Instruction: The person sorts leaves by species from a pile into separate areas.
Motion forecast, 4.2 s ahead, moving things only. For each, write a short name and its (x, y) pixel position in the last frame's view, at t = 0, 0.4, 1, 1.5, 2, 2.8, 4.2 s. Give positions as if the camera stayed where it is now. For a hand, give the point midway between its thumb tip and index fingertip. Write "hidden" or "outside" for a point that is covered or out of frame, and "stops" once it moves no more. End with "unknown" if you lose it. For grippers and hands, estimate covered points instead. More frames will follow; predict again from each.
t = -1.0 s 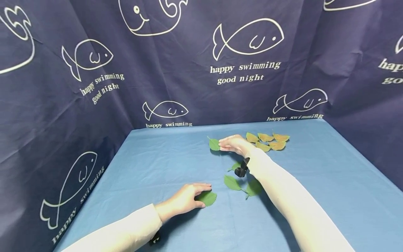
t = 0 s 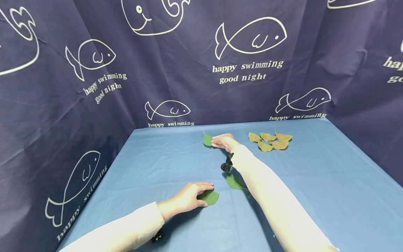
right hand: (216, 141) (214, 140) (219, 139) (221, 139) (223, 141) (228, 138) (246, 158)

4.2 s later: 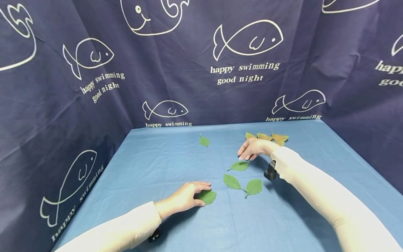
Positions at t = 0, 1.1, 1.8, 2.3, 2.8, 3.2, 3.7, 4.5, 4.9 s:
green leaf: (240, 166) (239, 168) (240, 169) (234, 161) (232, 154) (229, 150) (227, 146) (223, 140) (221, 140)
right hand: (243, 158) (247, 167) (246, 167) (241, 160) (239, 154) (237, 150) (236, 145) (232, 140) (230, 140)

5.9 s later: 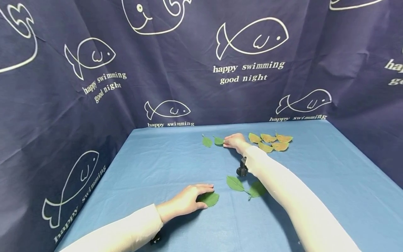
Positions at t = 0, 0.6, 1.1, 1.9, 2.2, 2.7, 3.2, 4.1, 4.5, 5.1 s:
right hand: (229, 141) (233, 143) (234, 144) (237, 147) (242, 148) (247, 149) (250, 160) (257, 177) (260, 183) (262, 186)

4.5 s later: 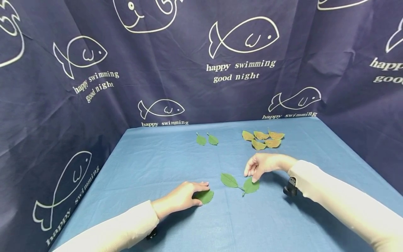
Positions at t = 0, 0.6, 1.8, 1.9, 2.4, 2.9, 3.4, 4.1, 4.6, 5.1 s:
green leaf: (251, 185) (251, 186) (248, 183) (246, 181) (236, 167) (229, 157) (223, 147) (216, 145) (214, 146) (213, 148)
green leaf: (229, 181) (229, 181) (228, 180) (227, 179) (219, 171) stops
right hand: (254, 179) (255, 182) (255, 178) (253, 176) (244, 165) (239, 155) (233, 148) (225, 147) (223, 148) (221, 148)

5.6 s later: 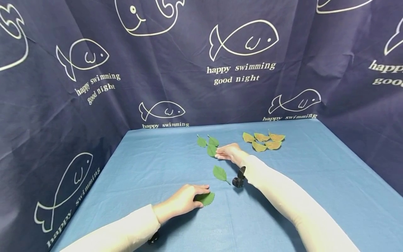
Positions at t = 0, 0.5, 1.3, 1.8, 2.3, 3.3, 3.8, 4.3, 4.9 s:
green leaf: (220, 173) (220, 173) (220, 173) (220, 173) (222, 175) (221, 175) (219, 163) (224, 153) (227, 150)
green leaf: (205, 199) (205, 199) (205, 199) (205, 199) (204, 198) (203, 189) (199, 178) (196, 167) (194, 154)
right hand: (220, 151) (222, 153) (224, 163) (222, 170) (224, 172) (223, 169) (224, 156) (229, 148) (231, 144)

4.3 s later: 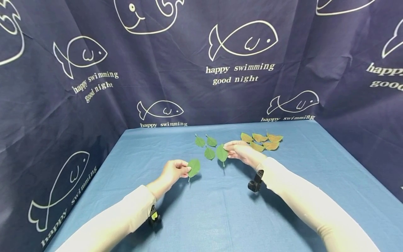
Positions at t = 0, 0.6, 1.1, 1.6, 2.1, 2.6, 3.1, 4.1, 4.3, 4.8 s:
green leaf: (194, 167) (192, 154) (190, 151) (192, 150) (194, 151) stops
left hand: (194, 169) (192, 157) (191, 154) (193, 153) (195, 153) (195, 155) (193, 153) stops

